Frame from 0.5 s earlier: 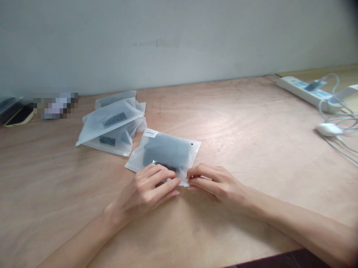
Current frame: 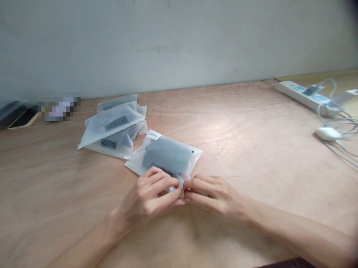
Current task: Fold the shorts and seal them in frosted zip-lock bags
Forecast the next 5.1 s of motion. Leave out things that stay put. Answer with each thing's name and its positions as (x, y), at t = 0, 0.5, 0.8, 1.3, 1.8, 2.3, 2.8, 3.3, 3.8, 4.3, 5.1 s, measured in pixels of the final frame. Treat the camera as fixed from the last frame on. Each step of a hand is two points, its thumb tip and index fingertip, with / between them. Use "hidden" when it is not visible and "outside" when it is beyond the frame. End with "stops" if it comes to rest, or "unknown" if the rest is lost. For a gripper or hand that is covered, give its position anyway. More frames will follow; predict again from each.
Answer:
frosted zip-lock bag with white label: (166, 159) (166, 157) (167, 154) (167, 154) (176, 145) (174, 148) (177, 147) (177, 147) (177, 145) (180, 158) (184, 155)
black shorts: (167, 157) (168, 155) (168, 152) (168, 151) (176, 144) (175, 145) (176, 145) (176, 144) (176, 144) (178, 157) (186, 198)
left hand: (181, 194)/(181, 193) (166, 179)/(169, 181) (163, 172)/(166, 174) (166, 173)/(168, 176) (151, 164)/(149, 169) (157, 172)/(151, 173) (158, 170)/(159, 172) (157, 169)/(158, 169) (155, 166)/(159, 166) (173, 184)/(175, 173) (161, 170)/(169, 162)
right hand: (191, 199)/(187, 200) (197, 188)/(190, 191) (200, 174)/(196, 176) (199, 175)/(196, 179) (212, 160)/(207, 164) (211, 156)/(209, 157) (200, 183)/(188, 176) (197, 185)/(185, 176) (193, 184)/(179, 169) (184, 195)/(183, 169) (193, 197)/(184, 196)

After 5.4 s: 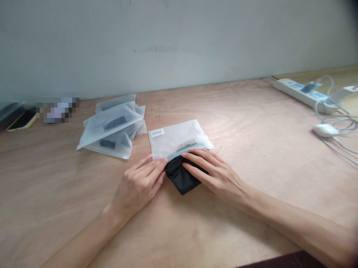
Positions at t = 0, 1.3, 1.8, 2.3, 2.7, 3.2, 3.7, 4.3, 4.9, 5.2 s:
frosted zip-lock bag with white label: (179, 141) (174, 126) stops
black shorts: (186, 173) (188, 183) (190, 179) (190, 175) (193, 174) (186, 168) (173, 166) (171, 164) (172, 162) (174, 163)
left hand: (163, 172)/(169, 163) (150, 165)/(155, 161) (166, 184)/(177, 176) (162, 198)/(179, 194) (167, 204)/(181, 189) (160, 182)/(161, 182) (142, 167)/(131, 179) (148, 162)/(155, 148) (144, 155)/(142, 152) (135, 151)/(135, 155)
right hand: (196, 175)/(184, 169) (203, 162)/(197, 164) (198, 173)/(195, 160) (202, 173)/(188, 155) (195, 188)/(183, 161) (214, 162)/(220, 127) (219, 148)/(216, 131) (200, 162)/(191, 146) (209, 143)/(208, 133) (211, 141)/(212, 139)

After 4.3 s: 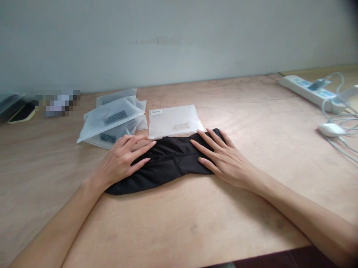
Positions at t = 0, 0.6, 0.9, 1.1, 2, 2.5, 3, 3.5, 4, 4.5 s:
black shorts: (171, 160) (172, 158) (173, 159) (173, 160) (185, 199) (187, 189) (188, 182) (187, 180) (186, 180) (186, 177)
left hand: (147, 157)/(155, 143) (144, 150)/(142, 147) (134, 146)/(135, 149) (124, 156)/(127, 162) (147, 195)/(161, 185) (160, 211)/(173, 171) (156, 210)/(169, 165) unknown
right hand: (199, 158)/(191, 142) (210, 140)/(209, 129) (212, 137)/(213, 136) (212, 145)/(218, 145) (199, 163)/(196, 163) (194, 185)/(184, 153) (199, 178)/(188, 148) (202, 201)/(187, 160) (201, 174)/(192, 146) (204, 171)/(195, 142)

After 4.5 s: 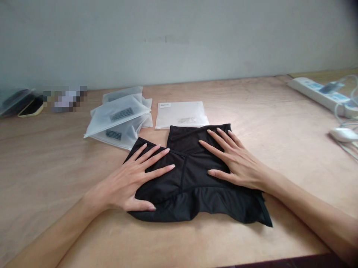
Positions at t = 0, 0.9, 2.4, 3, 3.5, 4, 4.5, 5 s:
black shorts: (191, 176) (191, 177) (188, 165) (183, 157) (182, 158) (184, 158) (187, 157) (188, 157)
left hand: (157, 210)/(174, 167) (143, 206)/(142, 198) (127, 158)/(140, 140) (136, 146)/(135, 140) (155, 173)/(166, 153) (155, 177)/(164, 153) (155, 184)/(165, 158) (155, 184)/(165, 158)
right hand: (209, 172)/(201, 142) (232, 225)/(222, 201) (234, 136)/(219, 145) (228, 135)/(231, 123) (210, 164)/(200, 146) (216, 155)/(206, 138) (222, 141)/(219, 129) (228, 139)/(222, 126)

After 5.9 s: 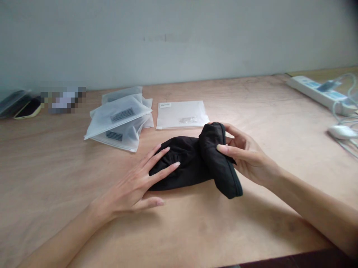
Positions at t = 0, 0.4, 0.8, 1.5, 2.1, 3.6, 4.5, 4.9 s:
frosted zip-lock bag with white label: (182, 115) (182, 115) (182, 115) (182, 115) (182, 115) (182, 115) (182, 115) (186, 136)
black shorts: (194, 160) (172, 165) (174, 164) (182, 163) (185, 165) (182, 169) (195, 165) (193, 176)
left hand: (166, 202)/(176, 164) (157, 194)/(159, 154) (163, 193)/(174, 165) (166, 206)/(177, 165) (168, 208)/(178, 168) (168, 195)/(175, 162) (172, 148)/(172, 130) (166, 159)/(170, 150)
right hand: (216, 144)/(208, 127) (173, 158)/(167, 131) (179, 180)/(166, 156) (197, 180)/(182, 158) (200, 164)/(199, 135) (191, 218)/(189, 192) (205, 175)/(194, 165) (204, 183)/(190, 177)

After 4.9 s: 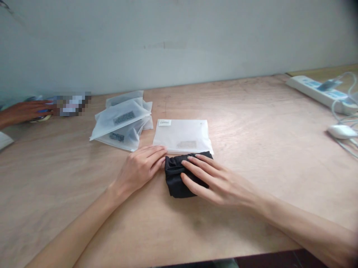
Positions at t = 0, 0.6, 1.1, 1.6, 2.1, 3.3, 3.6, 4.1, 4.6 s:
frosted zip-lock bag with white label: (182, 136) (172, 137) (176, 138) (181, 142) (182, 142) (186, 153) (186, 153) (187, 152) (188, 155)
black shorts: (188, 174) (192, 163) (179, 191) (174, 191) (179, 186) (188, 160) (184, 157) (182, 151) (184, 157)
left hand: (164, 158)/(168, 150) (158, 154)/(162, 156) (159, 159)/(166, 156) (163, 162)/(170, 155) (164, 167)/(173, 161) (167, 181)/(169, 187) (167, 180)/(170, 186) (165, 175)/(166, 181) (171, 193)/(173, 200)
right hand: (198, 180)/(185, 175) (204, 167)/(190, 157) (196, 202)/(179, 192) (192, 197)/(175, 189) (195, 176)/(176, 165) (208, 164)/(196, 156) (202, 167)/(193, 160) (194, 173)/(189, 164) (190, 200)/(183, 195)

